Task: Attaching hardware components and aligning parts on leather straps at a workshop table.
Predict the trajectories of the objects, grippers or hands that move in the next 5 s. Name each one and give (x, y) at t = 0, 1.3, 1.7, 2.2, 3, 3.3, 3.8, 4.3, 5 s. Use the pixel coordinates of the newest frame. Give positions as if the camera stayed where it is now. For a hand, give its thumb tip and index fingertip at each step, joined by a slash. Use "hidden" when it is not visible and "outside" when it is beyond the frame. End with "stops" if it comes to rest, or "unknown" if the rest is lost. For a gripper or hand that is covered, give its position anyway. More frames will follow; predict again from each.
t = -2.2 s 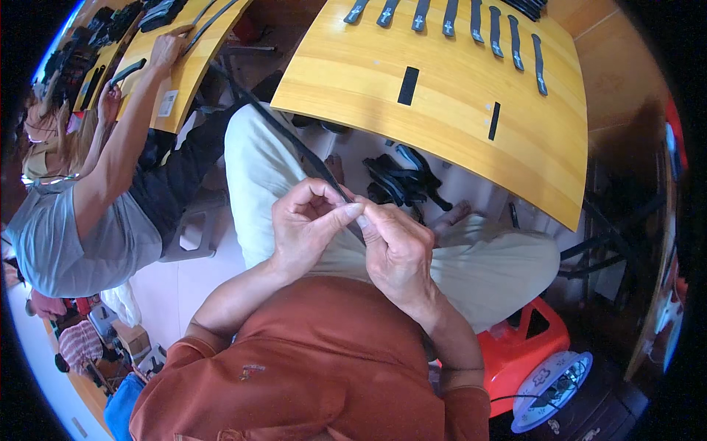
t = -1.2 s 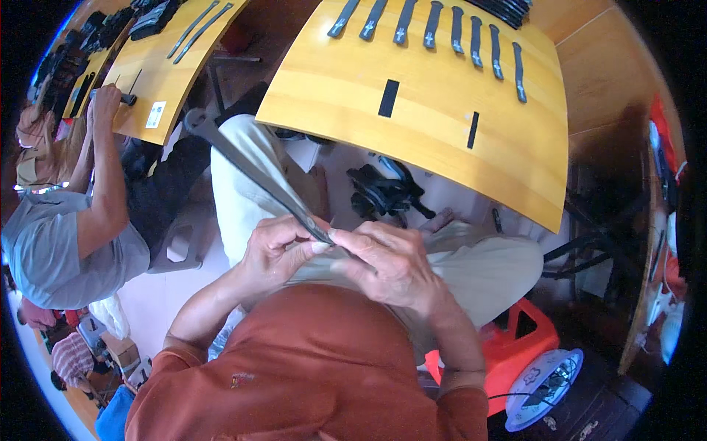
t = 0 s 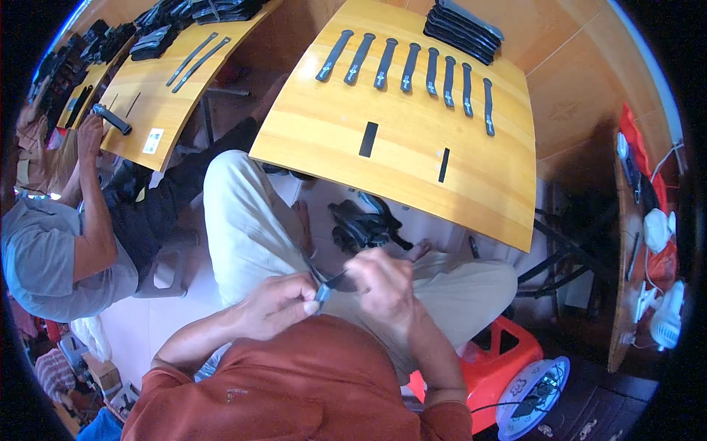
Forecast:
dark grey strap with white logo: (331, 281) (521, 136) (508, 115) stops
dark grey strap with white logo: (317, 281) (271, 315) (278, 307) (290, 289) (304, 289) (313, 300) (316, 286) (330, 270) (365, 225)
left hand: (315, 305)/(309, 302) (239, 348)/(233, 343) (258, 340)/(255, 338) (270, 328)/(266, 327) (288, 319)/(279, 318) (306, 314)/(302, 314) (309, 304)/(303, 282) (299, 282)/(308, 275) (312, 228)/(315, 218)
right hand: (350, 271)/(350, 266) (537, 154)/(537, 151) (504, 138)/(506, 135) (509, 141)/(519, 132) (532, 164)/(537, 161) (383, 260)/(381, 237) (334, 286)/(329, 272) (366, 260)/(362, 244) (409, 243)/(409, 230)

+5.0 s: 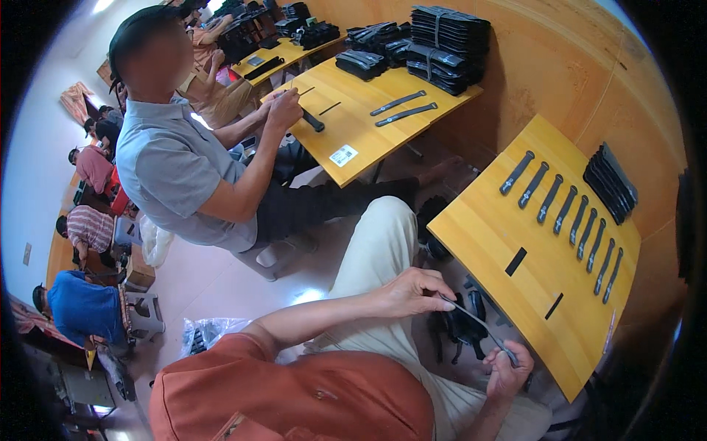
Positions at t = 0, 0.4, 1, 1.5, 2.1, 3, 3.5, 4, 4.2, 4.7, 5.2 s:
dark grey strap with white logo: (482, 324) (496, 309) (533, 272) (537, 274) (535, 282) stops
left hand: (447, 307)/(451, 300) (466, 277)/(471, 272) (510, 239)/(510, 239) (514, 242)/(514, 242) (515, 247)/(514, 243) (512, 250)/(510, 248) stops
right hand: (500, 353)/(505, 343) (519, 332)/(523, 324) (560, 300)/(559, 296) (566, 300)/(565, 296) (566, 313)/(567, 310) stops

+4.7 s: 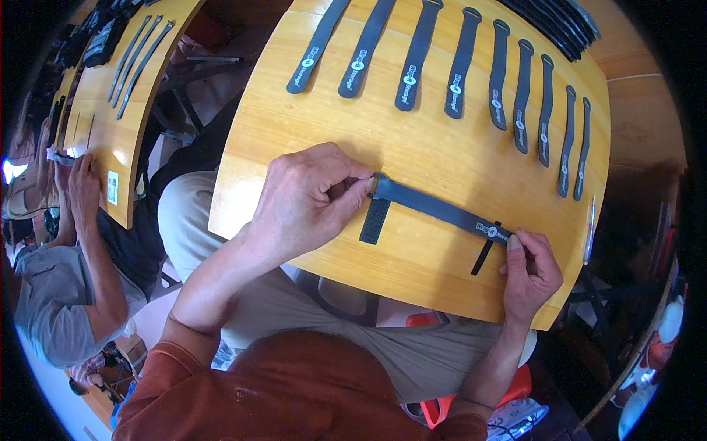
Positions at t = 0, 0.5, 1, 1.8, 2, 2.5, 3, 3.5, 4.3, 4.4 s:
dark grey strap with white logo: (442, 209) (438, 210) (437, 207) (441, 197) (443, 195) (441, 192) (446, 195) (444, 208) stops
dark grey strap with white logo: (569, 141) (569, 141) (569, 141) (569, 141) (569, 141) (569, 141) (569, 141) (569, 133) (320, 303) (315, 300)
left hand: (366, 184)/(363, 179) (362, 184)/(360, 176) (361, 182)/(357, 175) (353, 186)/(374, 176) (355, 190)/(373, 176) (356, 195)/(371, 174) (344, 208)/(363, 180) (349, 219)/(355, 184) (333, 278)/(356, 206) (331, 274)/(351, 201)
right hand: (513, 240)/(515, 232) (510, 241)/(515, 233) (508, 236)/(511, 231) (509, 231)/(510, 225) (499, 234)/(508, 216) (457, 253)/(493, 218) (475, 248)/(503, 219) (560, 178)/(566, 172) (395, 343)/(387, 350) (383, 343)/(374, 351)

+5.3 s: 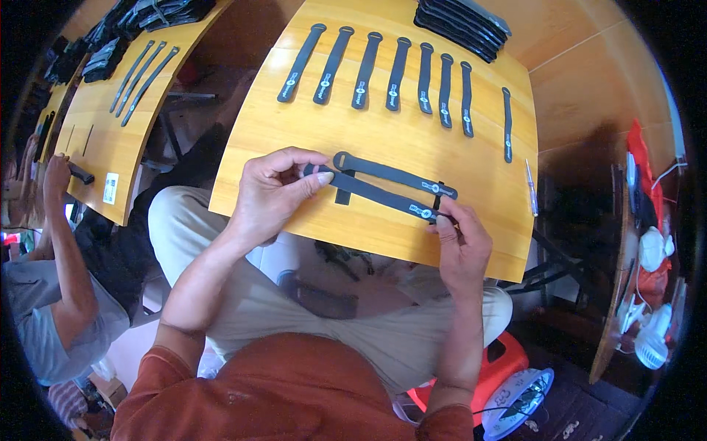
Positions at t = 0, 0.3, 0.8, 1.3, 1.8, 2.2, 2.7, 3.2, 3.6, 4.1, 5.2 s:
dark grey strap with white logo: (378, 195) (392, 177) stops
left hand: (324, 176)/(326, 163) (334, 159)/(339, 149) (337, 159)/(339, 153) (334, 167)/(339, 157) (334, 167)/(335, 162) (337, 166)/(336, 161) (334, 166)/(334, 162) (330, 169)/(330, 164) (335, 168)/(335, 163) (336, 168)/(336, 163) (329, 171)/(329, 165)
right hand: (441, 218)/(439, 206) (451, 202)/(452, 190) (459, 194)/(458, 186) (459, 200)/(459, 192) (459, 203)/(460, 197) (460, 203)/(459, 196) (459, 206)/(458, 198) stops

